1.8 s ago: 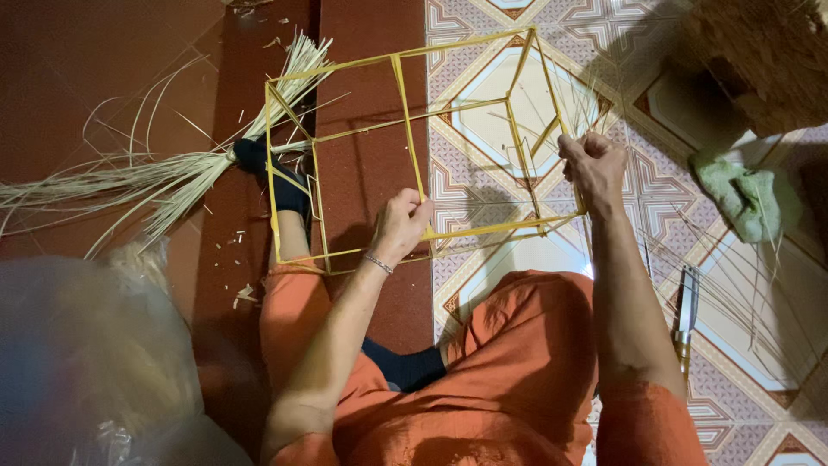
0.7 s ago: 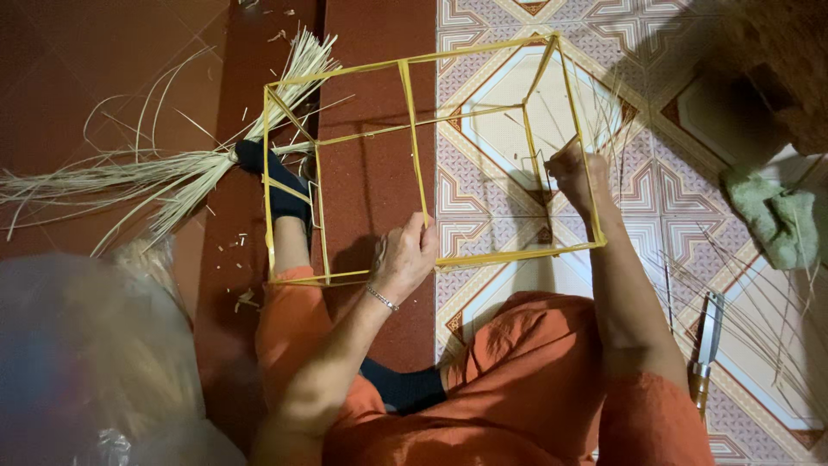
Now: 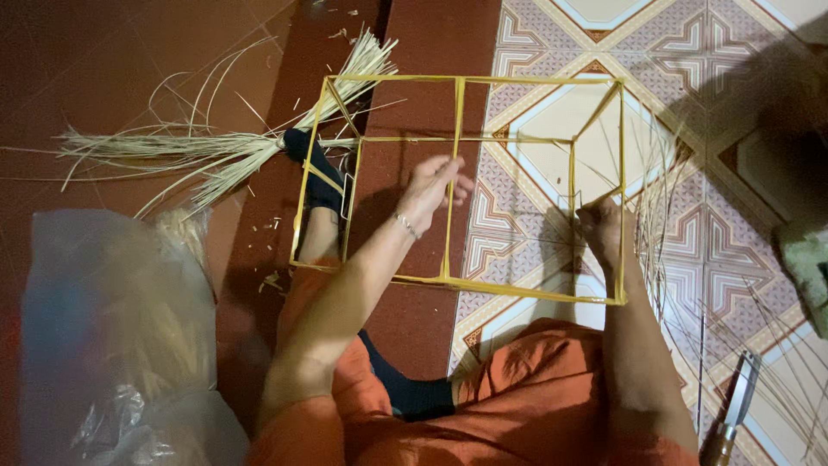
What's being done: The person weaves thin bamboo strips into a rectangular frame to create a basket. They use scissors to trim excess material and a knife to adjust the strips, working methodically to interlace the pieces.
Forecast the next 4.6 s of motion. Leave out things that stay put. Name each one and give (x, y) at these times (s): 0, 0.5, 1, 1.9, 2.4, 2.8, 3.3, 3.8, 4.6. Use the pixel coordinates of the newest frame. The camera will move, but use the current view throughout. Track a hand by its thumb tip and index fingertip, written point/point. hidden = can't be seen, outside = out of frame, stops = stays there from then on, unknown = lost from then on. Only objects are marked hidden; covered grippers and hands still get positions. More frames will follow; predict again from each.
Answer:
yellow rectangular basket frame: (459, 189) (460, 192) (458, 194) (468, 191) (476, 185) (494, 188) (525, 180) (568, 177) (581, 179)
left hand: (459, 162)/(464, 167) (474, 93)/(462, 96) (470, 86)/(465, 84) (460, 147)/(457, 127) (468, 219)/(466, 231) (476, 231)/(471, 225) (494, 246)/(498, 214) (294, 138)/(292, 129) (300, 127)/(295, 109)
right hand: (580, 212)/(585, 211) (581, 213)/(584, 211) (580, 215)/(585, 212) (583, 206)/(590, 205) (588, 203)/(597, 208) (593, 205)/(606, 204) (618, 202)/(626, 201) (653, 221)/(661, 229) (677, 231)/(687, 225)

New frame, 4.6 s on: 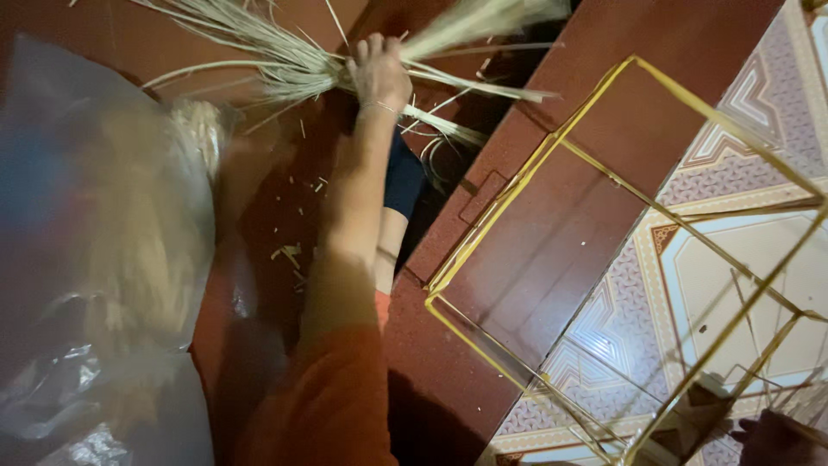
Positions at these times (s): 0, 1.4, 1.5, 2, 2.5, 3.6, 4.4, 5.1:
yellow rectangular basket frame: (673, 272) (670, 343) stops
thick bundle of bamboo strips: (395, 58) (440, 48) (483, 40) (622, 16) outside outside (724, 255) (658, 270)
brown binding tie: hidden (423, 60) (450, 52) outside hidden hidden hidden (766, 248)
left hand: (393, 71)/(396, 43) outside outside (412, 31)/(419, 46) (346, 65)/(342, 72) (333, 122)/(320, 85) outside/(519, 396) (465, 427)/(471, 397)
right hand: (760, 397)/(774, 396) (356, 170)/(390, 123) (381, 151)/(388, 129) (502, 126)/(478, 123) outside outside outside (554, 404)/(537, 381)

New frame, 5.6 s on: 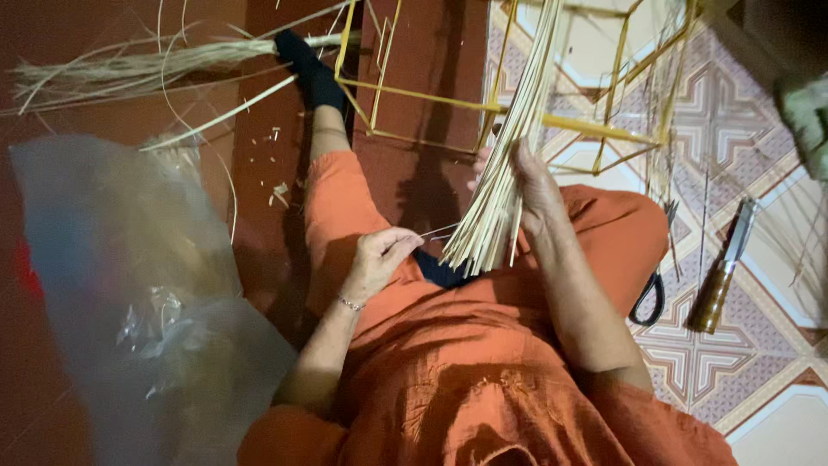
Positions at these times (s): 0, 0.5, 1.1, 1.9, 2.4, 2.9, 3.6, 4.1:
thick bundle of bamboo strips: (528, 110) (542, 119) (534, 96) (529, 122) (522, 102) (519, 88) (505, 73) (478, 131)
brown binding tie: hidden hidden hidden hidden outside outside (555, 5) (504, 112)
left hand: (413, 241)/(417, 239) (299, 272)/(306, 270) (371, 206)/(363, 192) (477, 220)/(465, 208) (460, 204)/(462, 194) (432, 209)/(436, 194) (393, 191)/(382, 123) (351, 209)/(358, 170)
right hand: (522, 141)/(499, 138) (539, 127)/(515, 123) (504, 144)/(508, 128) (496, 173)/(501, 157) (491, 171)/(492, 164) (506, 139)/(491, 144) (432, 142)/(432, 128) (470, 145)/(461, 122)

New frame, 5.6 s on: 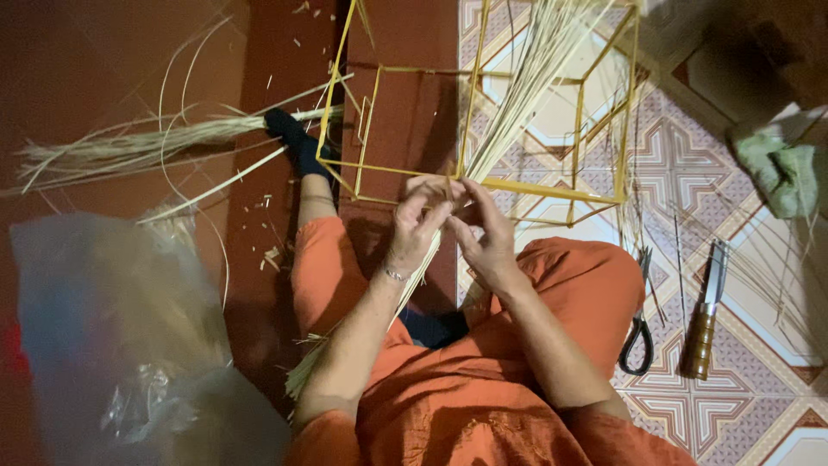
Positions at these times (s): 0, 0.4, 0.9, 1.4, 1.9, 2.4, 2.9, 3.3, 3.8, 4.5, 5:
thick bundle of bamboo strips: (459, 194) (460, 209) (461, 206) (446, 182) (429, 187) (434, 191) (431, 197) (432, 192) (427, 200) (405, 203) (395, 213)
brown binding tie: (455, 197) (460, 213) (467, 206) (450, 188) (434, 192) (440, 189) (439, 191) (443, 185) (438, 194) (544, 277) (476, 257)
left hand: (449, 204)/(455, 191) (439, 265)/(429, 223) (445, 246)/(437, 256) (408, 231)/(419, 251) (411, 241)/(417, 240) (407, 234)/(415, 239) (418, 235)/(419, 229) (412, 234)/(416, 224) (414, 236)/(426, 228) (403, 224)/(407, 224) (398, 223)/(400, 211)
right hand: (454, 223)/(466, 189) (463, 207)/(473, 205) (481, 212)/(490, 195) (503, 194)/(493, 203) (435, 227)/(425, 222) (419, 220)/(417, 222) (425, 223)/(422, 223) (433, 219)/(430, 218) (438, 204)/(444, 190) (587, 228)/(576, 215) (489, 239)/(487, 235)

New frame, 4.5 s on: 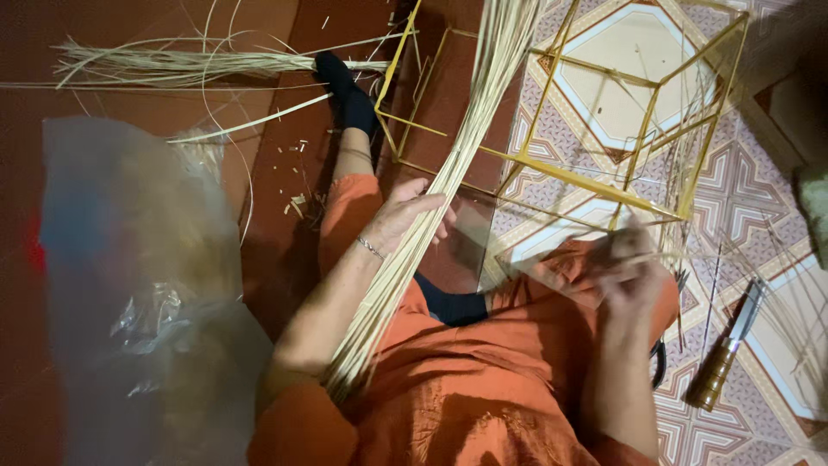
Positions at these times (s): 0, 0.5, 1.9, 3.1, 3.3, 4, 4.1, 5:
thick bundle of bamboo strips: (450, 175) (437, 183) (453, 187) (458, 131) (450, 134) (431, 137) (425, 156) (435, 185)
brown binding tie: (576, 278) (502, 246) (460, 264) (477, 223) (477, 223) (477, 223) (477, 223) hidden
single thin bamboo strip: hidden hidden (423, 135) outside outside hidden hidden hidden
left hand: (443, 196)/(446, 197) (438, 194)/(440, 183) (430, 109)/(443, 115) (447, 176)/(451, 156) (439, 181)/(442, 159) (384, 184)/(387, 169) (377, 177)/(375, 160) (416, 217)/(421, 219)
right hand: (632, 239)/(623, 223) (518, 230)/(517, 226) (481, 253)/(481, 254) (804, 357)/(789, 350) (774, 336)/(767, 329) (713, 259)/(709, 254) (703, 255)/(694, 249) (448, 190)/(444, 190)

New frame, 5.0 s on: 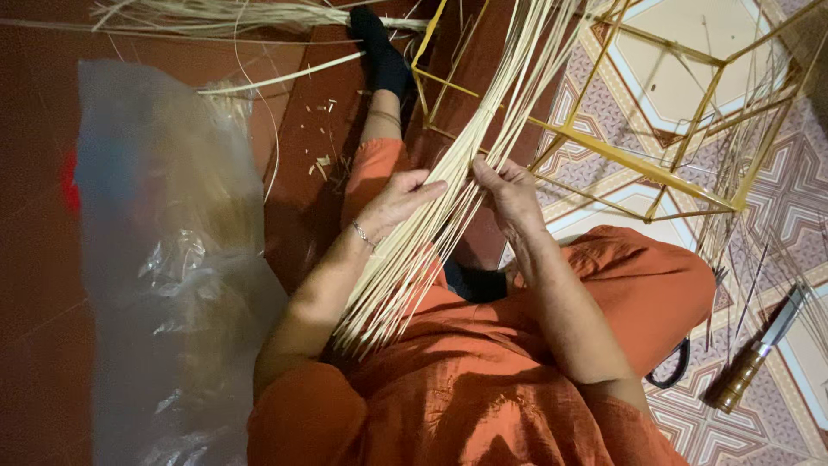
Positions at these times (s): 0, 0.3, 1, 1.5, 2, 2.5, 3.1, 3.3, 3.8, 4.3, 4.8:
thick bundle of bamboo strips: (466, 155) (468, 148) (463, 146) (465, 139) (466, 162) (466, 162) (471, 156) (470, 157) (473, 155) stops
left hand: (442, 188)/(447, 190) (438, 182)/(446, 178) (440, 187)/(438, 163) (450, 189)/(448, 165) (458, 173)/(464, 165) (448, 204)/(446, 187) (457, 182)/(454, 177) stops
right hand: (478, 163)/(474, 162) (489, 163)/(479, 158) (519, 171)/(515, 166) (508, 147)/(489, 154) (481, 155)/(483, 161) (474, 160)/(480, 158) (480, 156)/(483, 154) (481, 161)/(480, 159) stops

